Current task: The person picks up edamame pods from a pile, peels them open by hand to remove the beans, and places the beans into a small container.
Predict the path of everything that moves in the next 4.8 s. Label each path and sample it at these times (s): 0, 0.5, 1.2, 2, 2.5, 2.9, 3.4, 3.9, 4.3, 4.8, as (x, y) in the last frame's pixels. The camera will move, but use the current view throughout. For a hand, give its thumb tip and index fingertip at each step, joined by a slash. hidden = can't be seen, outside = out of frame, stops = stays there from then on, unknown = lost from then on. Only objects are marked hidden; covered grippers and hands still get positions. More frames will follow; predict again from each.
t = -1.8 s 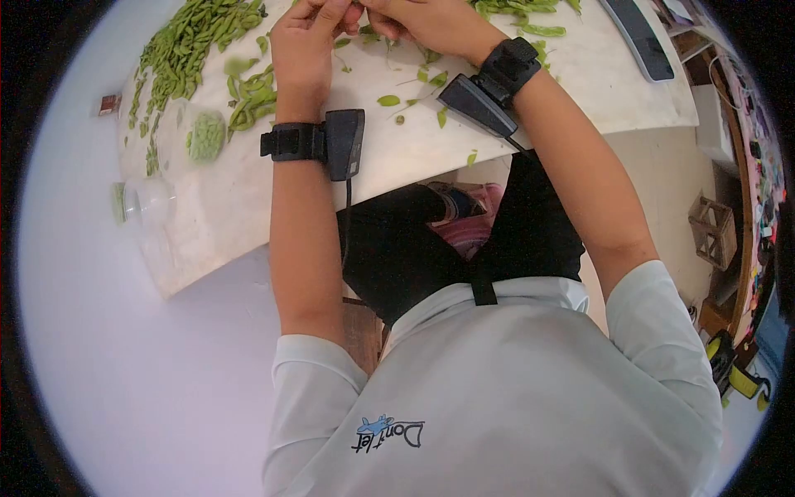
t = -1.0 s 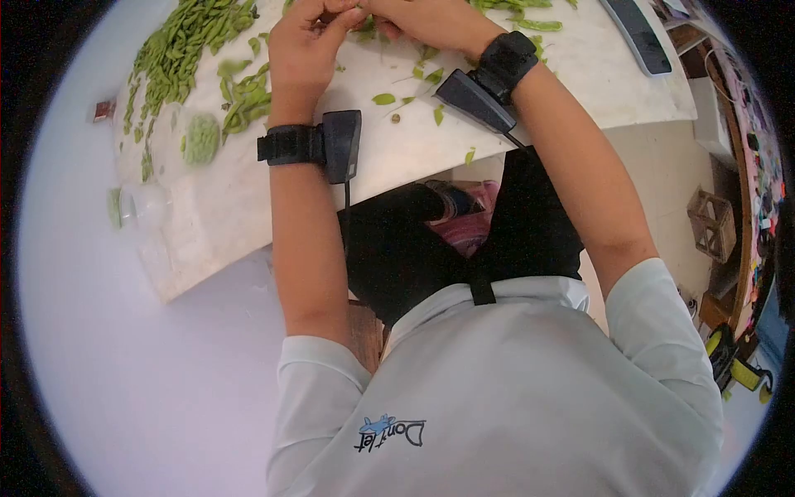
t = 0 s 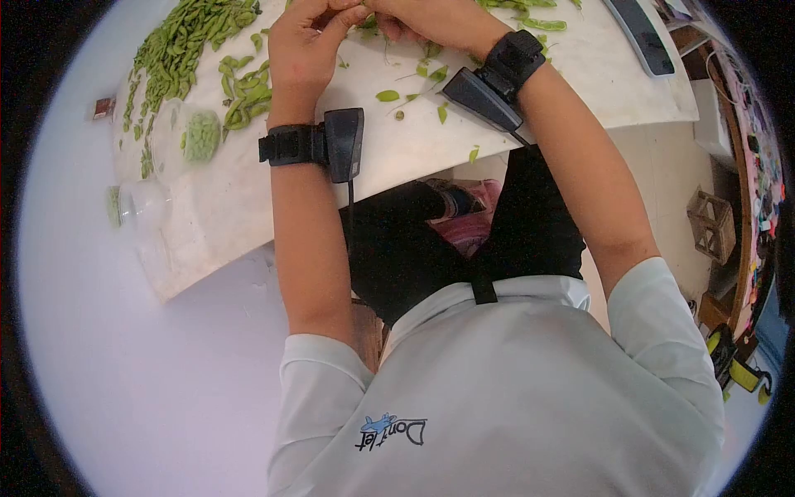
green edamame pod: (366, 5) (367, 3) (366, 1) (361, 5) (358, 7) (367, 8) (367, 12) (342, 5) (340, 6) hidden
left hand: (364, 6)/(353, 14) (361, 15)/(355, 14) (369, 5)/(355, 2) outside outside/(352, 3) outside/(359, 3) outside/(359, 2) outside/(356, 1) (364, 5)/outside (349, 1)/outside
right hand: outside/(385, 24) (375, 5)/(396, 19) outside/(384, 12) outside/(374, 5) outside/(385, 5) (377, 5)/(395, 3) (368, 8)/(388, 3) outside/(394, 6) outside/(397, 5) outside

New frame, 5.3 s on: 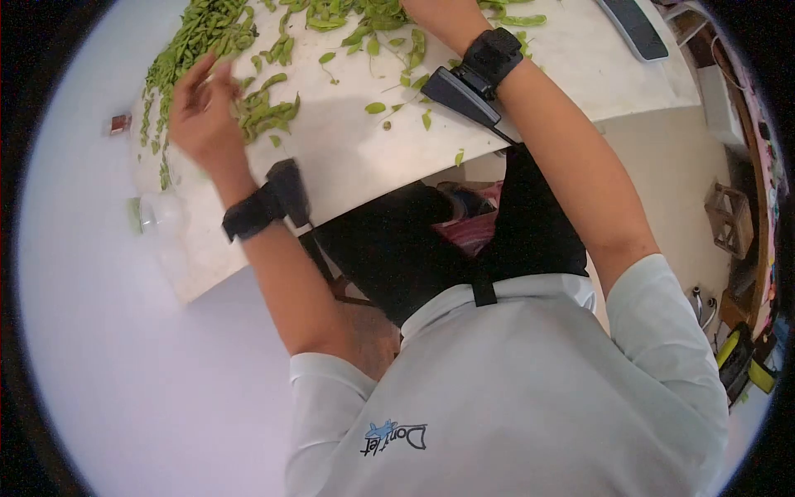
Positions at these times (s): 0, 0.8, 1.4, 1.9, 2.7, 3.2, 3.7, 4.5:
green edamame pod: hidden hidden hidden hidden (319, 9) (330, 15) (332, 18) hidden
left hand: (225, 66)/(212, 58) (193, 162)/(190, 157) (251, 38)/(243, 30) (277, 44)/(271, 35) (325, 18)/(315, 2) (329, 17)/(330, 22) (322, 26)/(317, 20) (356, 39)/(350, 36)
right hand: outside outside outside outside (335, 9)/(339, 18) (329, 9)/(343, 34) (331, 14)/(362, 42) outside

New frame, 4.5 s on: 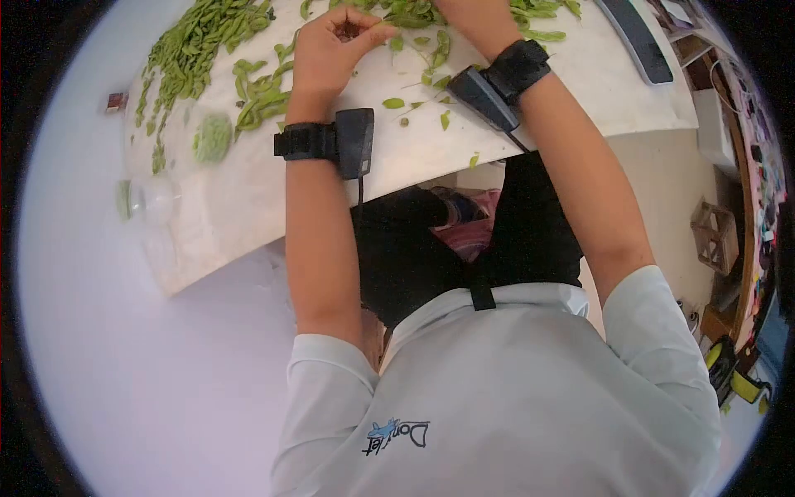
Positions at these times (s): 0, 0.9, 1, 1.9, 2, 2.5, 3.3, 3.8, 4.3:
green edamame pod: hidden outside outside (368, 6) (368, 5) (375, 8) stops
left hand: (381, 32)/(374, 29) (353, 10)/outside (353, 13)/outside (373, 18)/(363, 4) stops
right hand: outside outside/(383, 5) outside/(380, 6) (378, 0)/(387, 15) (381, 0)/(389, 17) (381, 5)/(390, 15) outside/(386, 13) (382, 3)/(387, 16) (380, 9)/(385, 20)

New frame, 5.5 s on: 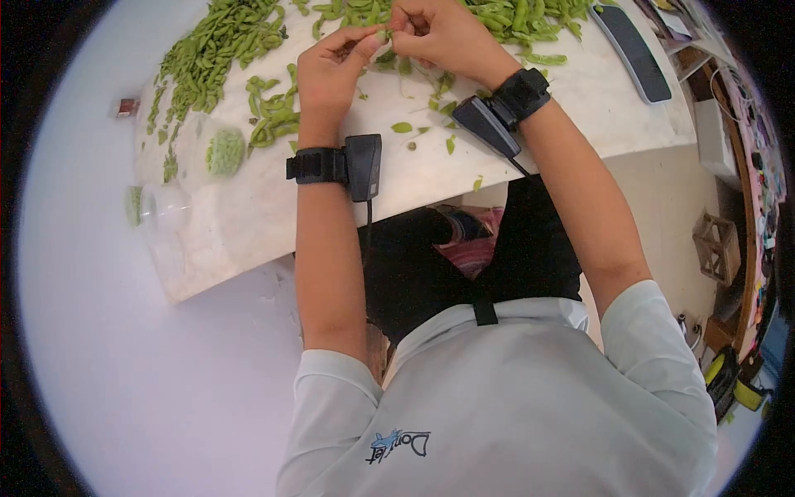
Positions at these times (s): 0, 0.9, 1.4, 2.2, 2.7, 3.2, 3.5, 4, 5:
left hand: (377, 39)/(377, 30) (360, 29)/(359, 22) (381, 39)/(371, 26) stops
right hand: (389, 36)/(407, 40) (387, 19)/(381, 25) (390, 24)/(396, 37) (385, 33)/(418, 29) (387, 39)/(411, 32) (391, 36)/(408, 35) (395, 30)/(409, 35) (393, 36)/(408, 40) (400, 27)/(399, 46)

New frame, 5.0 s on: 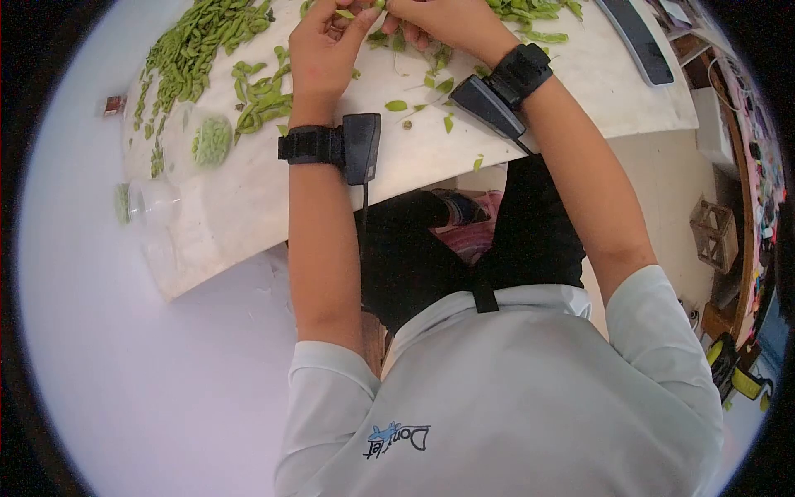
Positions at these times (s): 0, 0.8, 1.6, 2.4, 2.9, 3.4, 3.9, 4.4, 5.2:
pile of unshelled edamame pods: (193, 42) (193, 42) (193, 42) (193, 42) outside outside (262, 7) (262, 18) outside
left hand: (371, 13)/(368, 2) (375, 9)/outside (168, 99)/(159, 93) (263, 21)/(252, 18) outside outside/(207, 1) outside (239, 9)/(231, 7) (265, 46)/(260, 14)
right hand: (394, 2)/(392, 21) outside/(391, 20) outside outside outside outside outside outside outside

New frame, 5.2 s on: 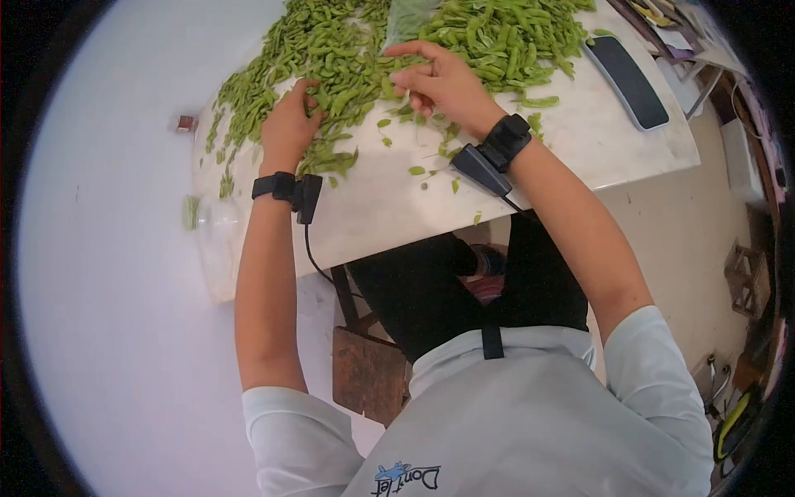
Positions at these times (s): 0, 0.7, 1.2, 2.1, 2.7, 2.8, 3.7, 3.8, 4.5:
green edamame pod: hidden (351, 72) (383, 63) (382, 71) (401, 75) (407, 72) (400, 69) stops
pile of unshelled edamame pods: (323, 72) (302, 107) stops
left hand: (320, 113)/(315, 85) (351, 79)/(351, 57) (386, 72)/(393, 57) (389, 75)/(388, 74) (398, 80)/(391, 76) (406, 85)/(397, 80) (395, 75)/(400, 69) stops
right hand: (400, 71)/(388, 68) (401, 58)/(401, 84) (397, 69)/(405, 94) (391, 75)/(409, 88) (402, 65)/(414, 77) (409, 60)/(419, 74) (403, 62)/(410, 89) stops

